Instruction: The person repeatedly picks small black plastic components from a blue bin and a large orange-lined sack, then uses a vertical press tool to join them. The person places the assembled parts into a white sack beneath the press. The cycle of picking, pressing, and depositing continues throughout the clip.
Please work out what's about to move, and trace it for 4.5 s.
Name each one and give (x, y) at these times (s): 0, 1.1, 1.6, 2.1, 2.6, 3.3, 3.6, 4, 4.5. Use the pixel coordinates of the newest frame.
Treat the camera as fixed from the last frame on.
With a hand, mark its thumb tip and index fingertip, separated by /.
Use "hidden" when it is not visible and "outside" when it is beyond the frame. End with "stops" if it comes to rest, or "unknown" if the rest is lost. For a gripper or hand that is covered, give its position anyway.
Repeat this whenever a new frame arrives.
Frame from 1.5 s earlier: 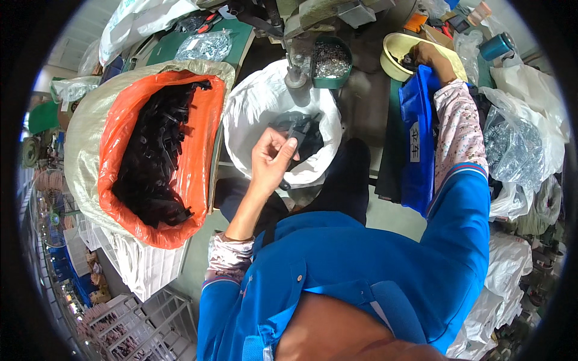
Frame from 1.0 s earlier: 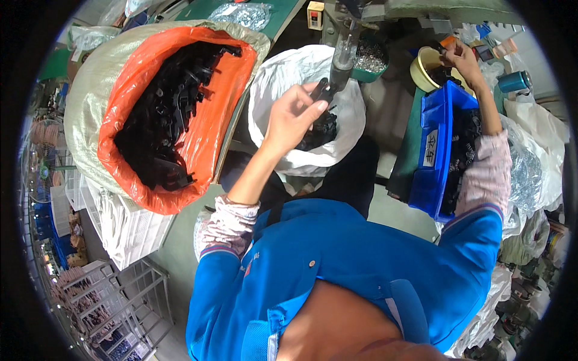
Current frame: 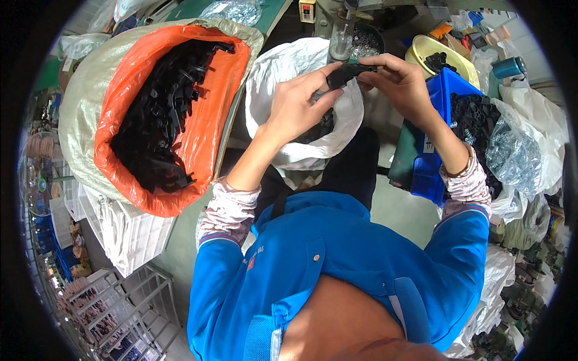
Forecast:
black curved plastic lever: (334, 79) (334, 38) (334, 32) (327, 36) (327, 36) hidden hidden hidden hidden
small black toothed plastic piece: (363, 69) (363, 35) (363, 31) (361, 33) (360, 38) hidden hidden hidden hidden
black curved plastic lever: hidden hidden hidden hidden hidden hidden hidden (187, 126) (280, 121)
left hand: (337, 93)/(323, 90) (330, 48)/(313, 47) (336, 45)/(314, 35) (324, 46)/(311, 38) (322, 49)/(309, 40) (225, 105)/(214, 92) (187, 114)/(173, 113) (183, 128)/(183, 113) (290, 119)/(282, 94)
right hand: (364, 77)/(359, 65) (358, 42)/(359, 27) (358, 39)/(355, 31) (372, 23)/(361, 21) (360, 43)/(362, 36) (373, 34)/(373, 28) (375, 33)/(376, 28) (352, 29)/(350, 21) (366, 84)/(368, 73)

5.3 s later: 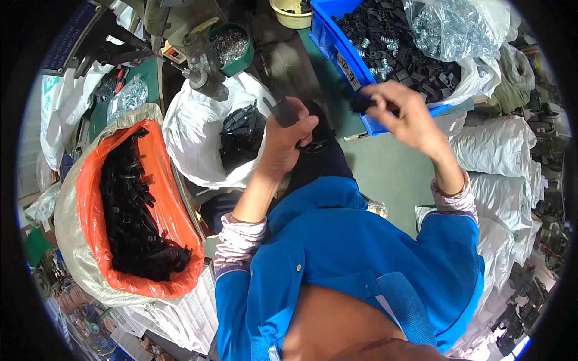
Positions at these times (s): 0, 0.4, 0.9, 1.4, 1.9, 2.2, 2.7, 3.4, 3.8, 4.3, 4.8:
black curved plastic lever: (286, 117) (306, 127) (304, 112) (300, 105) (265, 118) (231, 133) (211, 142) (222, 146) (230, 164) (233, 159) (229, 130)
short black plastic sleeve: (362, 104) (337, 121) (335, 107) (328, 102) (283, 110) (258, 117) (238, 117) (223, 95) (220, 102) (222, 117) (234, 110)
small metal coil spring: hidden hidden (392, 63) (361, 75) (291, 94) (247, 111) hidden hidden hidden hidden hidden
left hand: (311, 122)/(306, 102) (332, 131)/(329, 121) (335, 121)/(329, 103) (330, 113)/(323, 97) (295, 117)/(282, 100) (258, 120)/(240, 107) (226, 131)/(221, 130) (216, 140)/(222, 127) (223, 144)/(224, 126) (226, 139)/(224, 124) (243, 124)/(234, 132)
right hand: (376, 111)/(372, 93) (371, 86)/(369, 78) (392, 64)/(400, 65) (371, 72)/(363, 64) (295, 106)/(281, 105) (274, 119)/(264, 100) (248, 118)/(240, 107) (232, 83)/(224, 81) (221, 91)/(217, 90) (226, 109)/(218, 106) (256, 111)/(240, 104)

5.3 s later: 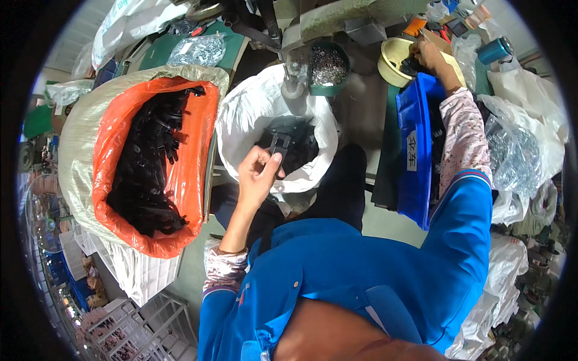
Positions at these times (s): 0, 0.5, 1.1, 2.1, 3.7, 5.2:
black curved plastic lever: (276, 155) (275, 151) (282, 126) (279, 80) hidden hidden
short black plastic sleeve: (282, 140) (279, 139) (294, 114) (292, 73) hidden hidden
small black toothed plastic piece: hidden (420, 46) (319, 104) (313, 65) hidden hidden
black curved plastic lever: hidden hidden hidden hidden (177, 141) (387, 172)
left hand: (278, 155)/(271, 165) (277, 153)/(271, 159) (293, 136)/(279, 138) (287, 88)/(263, 83) (177, 145)/(176, 133) (410, 179)/(414, 164)
right hand: (420, 54)/(412, 47) (430, 44)/(424, 42) (326, 108)/(316, 94) (309, 72)/(308, 61) (334, 47)/(333, 39) (461, 192)/(464, 180)

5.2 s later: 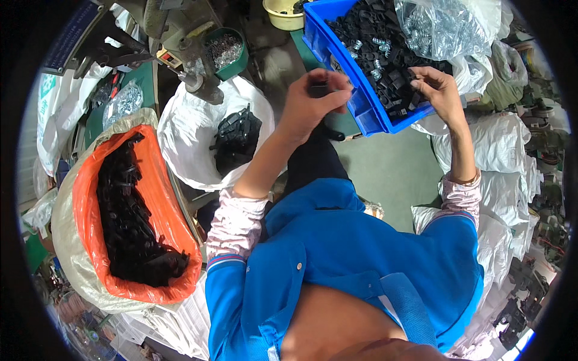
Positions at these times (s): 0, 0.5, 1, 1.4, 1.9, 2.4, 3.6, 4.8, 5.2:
black curved plastic lever: (321, 101) (339, 98) (352, 63) (352, 64) (356, 95) (348, 68) (279, 112) (202, 150) (207, 152)
short black plastic sleeve: (419, 79) (364, 102) (367, 90) (368, 82) (366, 80) (364, 77) (283, 91) (230, 125) (232, 126)
small metal coil spring: hidden hidden (380, 67) (378, 68) (369, 60) (374, 59) (290, 90) hidden (221, 131)
left hand: (346, 94)/(343, 80) (362, 91)/(359, 81) (375, 69)/(369, 57) (373, 70)/(366, 71) (361, 57)/(364, 66) (369, 61)/(362, 59) (266, 77)/(269, 84) (215, 136)/(207, 132) (220, 142)/(214, 140)
right hand: (412, 83)/(409, 71) (383, 75)/(374, 62) (389, 69)/(378, 61) (383, 73)/(379, 60) (385, 72)/(378, 63) (381, 59)/(375, 62) (302, 92)/(296, 83) (240, 129)/(230, 120) (241, 122)/(233, 117)

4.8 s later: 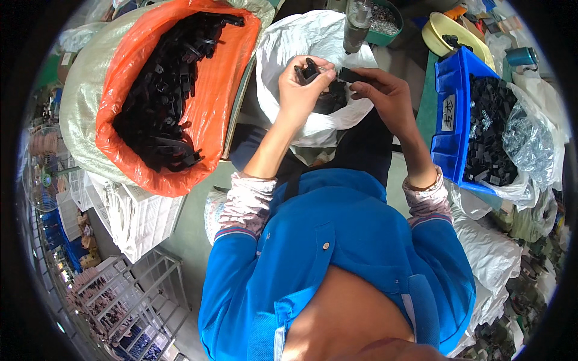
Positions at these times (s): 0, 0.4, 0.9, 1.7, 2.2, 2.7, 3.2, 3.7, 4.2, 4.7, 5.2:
black curved plastic lever: (309, 74) (315, 79) (319, 77) (328, 109) (329, 110) (342, 83) (352, 92) (330, 87) (329, 95) (354, 51) (343, 49)
short black plastic sleeve: (350, 76) (351, 78) (353, 80) (368, 61) (358, 72) (363, 71) (374, 81) (336, 74) (336, 81) (368, 45) (357, 40)
small black toothed plastic piece: hidden hidden hidden hidden hidden hidden hidden hidden hidden (430, 29) (381, 37)
left hand: (332, 73)/(326, 64) (333, 81)/(330, 75) (338, 82)/(334, 80) (344, 99)/(350, 82) (347, 100)/(352, 83) (367, 90)/(352, 70) (368, 99)/(354, 93) (335, 89)/(323, 91) (332, 88)/(322, 92) (362, 62)/(348, 61) (351, 59)/(338, 57)
right hand: (357, 86)/(352, 73) (364, 82)/(356, 72) (364, 86)/(360, 72) (387, 56)/(376, 49) (370, 65)/(361, 55) (377, 78)/(371, 67) (460, 39)/(457, 38) (452, 44)/(445, 40) (444, 44)/(443, 42) (446, 29)/(432, 17) (382, 44)/(375, 29)

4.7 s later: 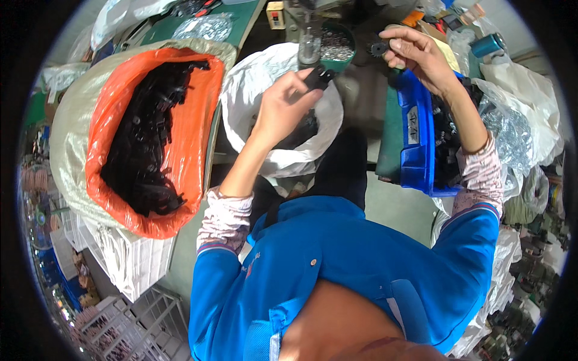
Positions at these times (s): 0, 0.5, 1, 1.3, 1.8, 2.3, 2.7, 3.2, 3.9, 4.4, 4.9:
black curved plastic lever: (307, 87) (295, 87) (294, 42) (295, 38) (286, 47) (289, 47) hidden hidden hidden hidden hidden
short black plastic sleeve: (320, 78) (308, 77) (306, 36) (307, 32) (303, 41) (304, 42) hidden hidden hidden hidden hidden
small black toothed plastic piece: (380, 48) (330, 68) (328, 31) (327, 27) (323, 38) (324, 38) hidden hidden hidden hidden hidden
black curved plastic lever: hidden hidden hidden hidden hidden hidden hidden (166, 112) (228, 120) (342, 110) (397, 116)
left hand: (316, 95)/(302, 97) (304, 96)/(292, 96) (296, 54)/(277, 55) (301, 49)/(298, 32) (289, 57)/(276, 47) (291, 57)/(281, 46) (249, 91)/(244, 75) (168, 120)/(156, 112) (245, 114)/(237, 115) (364, 117)/(370, 113) (418, 130)/(418, 120)
right hand: (395, 44)/(381, 34) (331, 75)/(323, 62) (326, 39)/(323, 25) (324, 35)/(320, 25) (330, 28)/(320, 28) (334, 45)/(335, 33) (339, 37)/(339, 31) (340, 32)/(338, 27) (323, 63)/(322, 56) (449, 106)/(453, 92) (437, 157)/(438, 148)

